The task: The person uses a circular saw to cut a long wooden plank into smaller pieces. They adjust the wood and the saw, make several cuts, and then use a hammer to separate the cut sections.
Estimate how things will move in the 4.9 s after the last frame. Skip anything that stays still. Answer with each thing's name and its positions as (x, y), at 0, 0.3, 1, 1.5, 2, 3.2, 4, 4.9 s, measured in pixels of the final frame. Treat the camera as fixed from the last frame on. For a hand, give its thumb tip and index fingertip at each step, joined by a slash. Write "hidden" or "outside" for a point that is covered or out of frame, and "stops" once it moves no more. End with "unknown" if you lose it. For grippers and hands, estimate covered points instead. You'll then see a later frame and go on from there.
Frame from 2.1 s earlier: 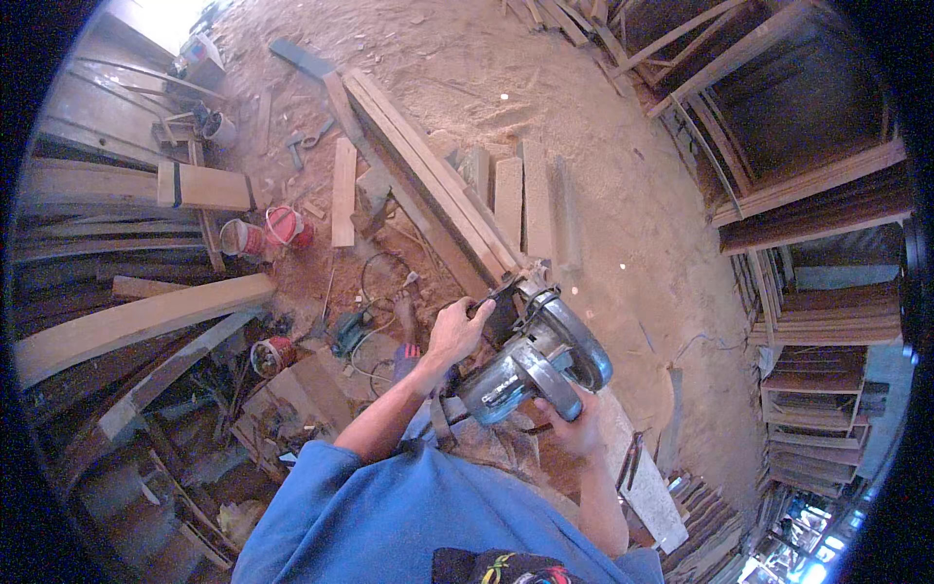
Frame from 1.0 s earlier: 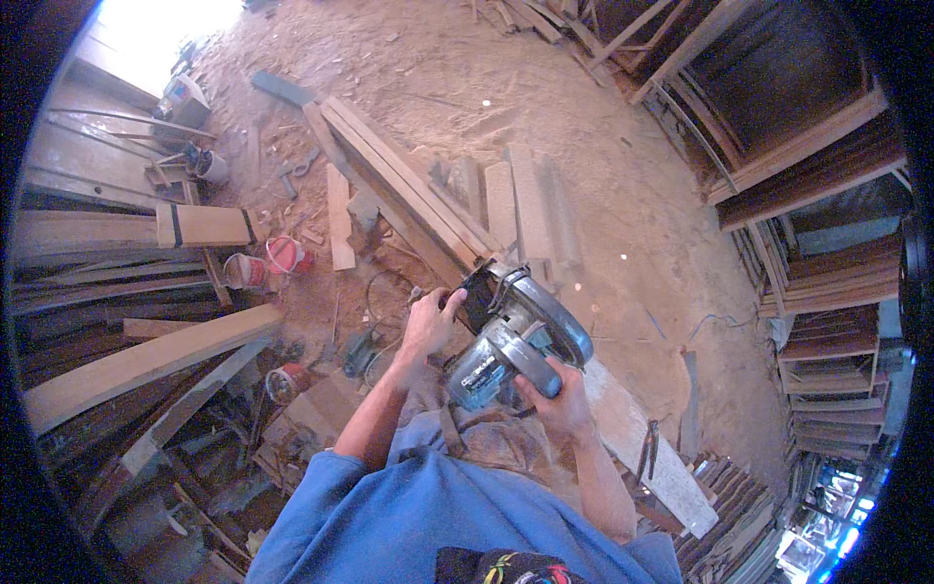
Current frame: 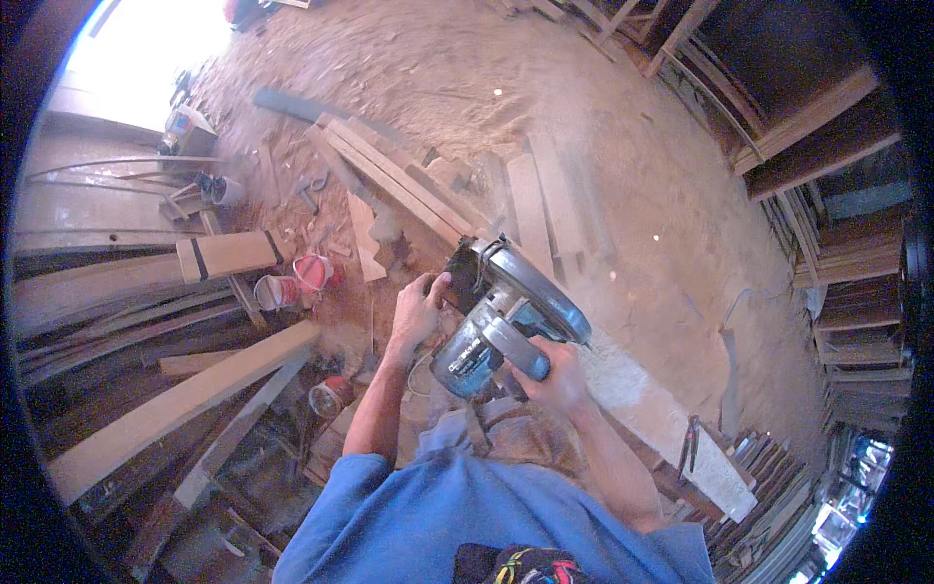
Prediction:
circular saw: (501, 318) (497, 320) (465, 295) (459, 284) (460, 268) (449, 268) stops
left hand: (449, 275)/(442, 281) (439, 274)/(437, 276) (409, 256)/(417, 262) (405, 241)/(410, 250) (413, 230)/(410, 240) (405, 234)/(406, 240) stops
right hand: (513, 365)/(521, 351) (508, 373)/(514, 349) (476, 350)/(480, 329) (453, 324)/(461, 307) (467, 308)/(483, 290) (461, 317)/(467, 300) (460, 313)/(464, 298) (456, 327)/(460, 295)

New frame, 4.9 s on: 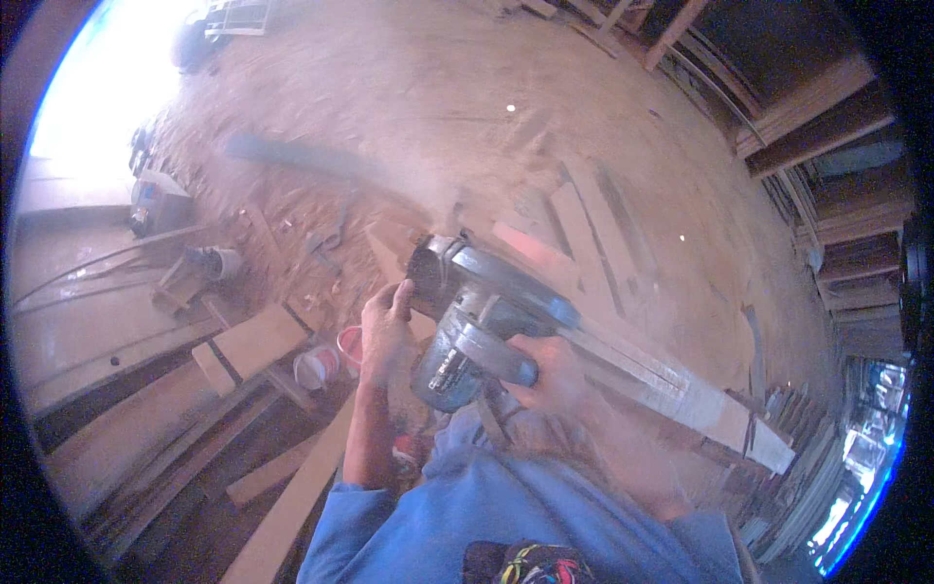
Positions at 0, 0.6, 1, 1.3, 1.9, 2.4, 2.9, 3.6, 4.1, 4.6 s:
circular saw: (476, 318) (449, 293) (372, 278) (479, 339) (751, 424) (731, 476) (728, 468) (734, 467) (745, 467) (718, 442)
light wooden block: (591, 343) (591, 343) (591, 343) (591, 343) (591, 343) (602, 327) (780, 371) (634, 345) (584, 320) (592, 323)
left hand: (409, 283)/(409, 288) (382, 262)/(395, 277) (305, 247)/(308, 245) (346, 283)/(335, 267) (752, 355)/(739, 332) (632, 369)/(652, 343) unknown
right hand: (504, 389)/(499, 352) (466, 353)/(463, 326) (401, 354)/(387, 310) (490, 443)/(486, 381) (732, 462)/(739, 457) (719, 499)/(726, 499) (720, 489)/(728, 486) (732, 492)/(744, 486) (740, 486)/(754, 476) (724, 478)/(737, 460)

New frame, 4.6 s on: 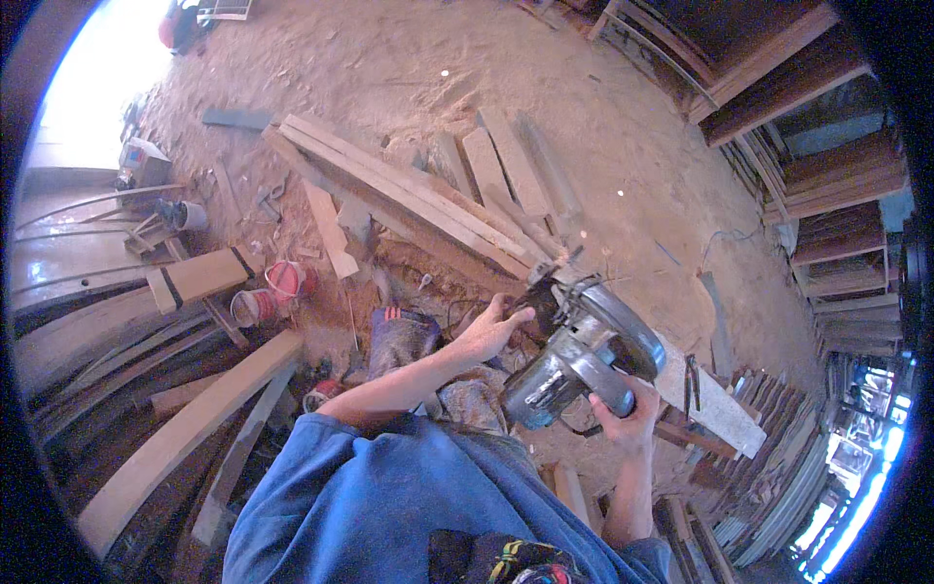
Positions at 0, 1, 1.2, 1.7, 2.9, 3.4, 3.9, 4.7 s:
circular saw: (581, 350) (567, 337) (566, 335) (566, 331) (559, 329) (555, 327) (552, 332) (471, 326)
left hand: (524, 308)/(506, 294) (511, 303)/(493, 308) (507, 300)/(492, 306) (501, 298)/(484, 302) (499, 295)/(483, 297) (495, 293)/(486, 295) (490, 292)/(488, 303) (420, 320)/(420, 306)
right hand: (591, 401)/(611, 378) (583, 384)/(594, 376) (581, 382)/(591, 373) (580, 379)/(589, 368) (579, 380)/(589, 371) (578, 386)/(583, 364) (575, 390)/(576, 364) (506, 411)/(501, 375)

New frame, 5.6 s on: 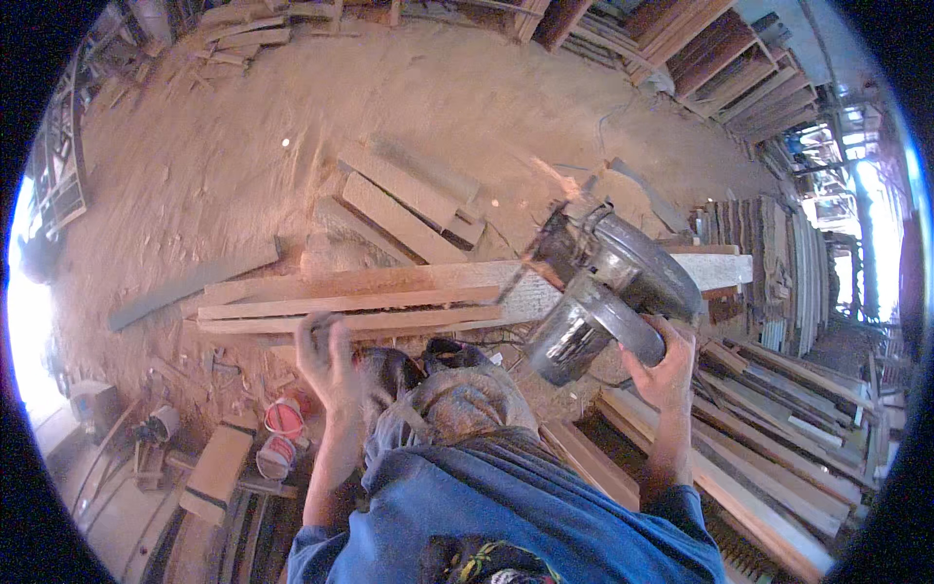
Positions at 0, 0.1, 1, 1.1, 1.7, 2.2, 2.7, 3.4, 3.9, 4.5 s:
circular saw: (606, 289) (614, 281) (575, 276) (574, 271) (589, 258) (598, 252) (604, 246) (594, 244) (584, 249) (582, 260)
light wooden block: (350, 308) (350, 308) (336, 324) (347, 340) (337, 432) (289, 379) (285, 372) stops
left hand: (346, 324)/(331, 314) (341, 335)/(325, 331) (393, 324)/(353, 348) (391, 352)/(347, 367) (332, 460)/(319, 459) (270, 418)/(273, 419) (403, 435)/(407, 442) (353, 410)/(349, 409) (429, 419)/(420, 419) (534, 488)/(525, 485)
right hand: (623, 355)/(640, 317) (626, 340)/(636, 305) (604, 285)/(602, 262) (607, 281)/(605, 258) (626, 269)/(619, 245) (642, 265)/(633, 240) (649, 256)/(641, 234) (638, 255)/(632, 228) (627, 257)/(620, 227) (609, 285)/(597, 263)

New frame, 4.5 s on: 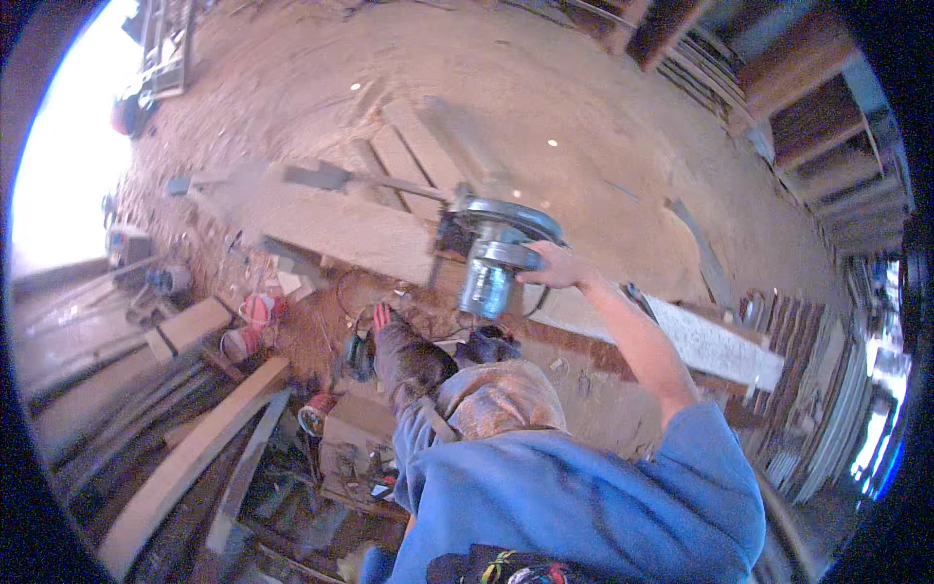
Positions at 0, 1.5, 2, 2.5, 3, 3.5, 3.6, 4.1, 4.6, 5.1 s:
circular saw: (499, 248) (745, 354) (725, 333) (713, 328) (717, 336) stops
dark dusty wooden block: (423, 146) (423, 146) (423, 146) (423, 146) (423, 146) (423, 146) (423, 146) (423, 146) (423, 146) (402, 143)
left hand: (418, 448)/(414, 442) (503, 451)/(499, 447) (526, 432)/(517, 428) (536, 429)/(524, 426) (538, 423)/(527, 421) (513, 409)/(506, 407) (489, 388)/(483, 385) (327, 227)/(296, 232) (330, 219)/(294, 239) (341, 222)/(300, 233)
right hand: (515, 280)/(515, 257) (748, 377)/(755, 360) (736, 356)/(735, 339) (736, 350)/(734, 334) (739, 354)/(736, 341) (748, 331)/(744, 306) (729, 302)/(725, 280) (520, 233)/(518, 228) (431, 196)/(443, 176) (427, 193)/(439, 161)

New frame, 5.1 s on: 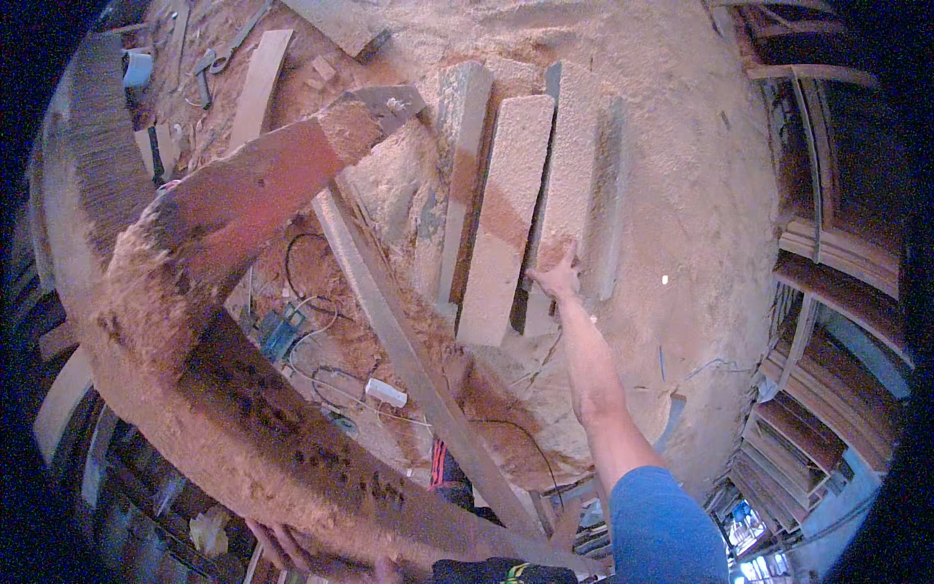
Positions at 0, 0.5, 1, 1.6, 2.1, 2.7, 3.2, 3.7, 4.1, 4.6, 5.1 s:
dark dusty wooden block: (568, 168) (654, 251) outside (462, 501) (502, 401) (757, 361) (649, 418) (368, 555) stops
hammer: hidden hidden hidden (241, 464) (241, 464) (241, 464) (239, 461) (259, 485) outside outside hidden
left hand: (395, 543)/(280, 522) (402, 521)/(291, 514) (373, 538)/(278, 515) (389, 537)/(381, 531) (342, 510)/(338, 499) (275, 424)/(285, 433) (253, 439)/(254, 441) (303, 476)/(296, 472) outside/(331, 578) (342, 567)/(325, 546) (275, 519)/(261, 492)
right hand: (527, 272)/(581, 239) (698, 374)/(669, 345) outside (530, 573)/outside (546, 546)/(596, 547) (627, 532)/(679, 541) (578, 552)/(632, 534) outside/(386, 573) outside outside outside

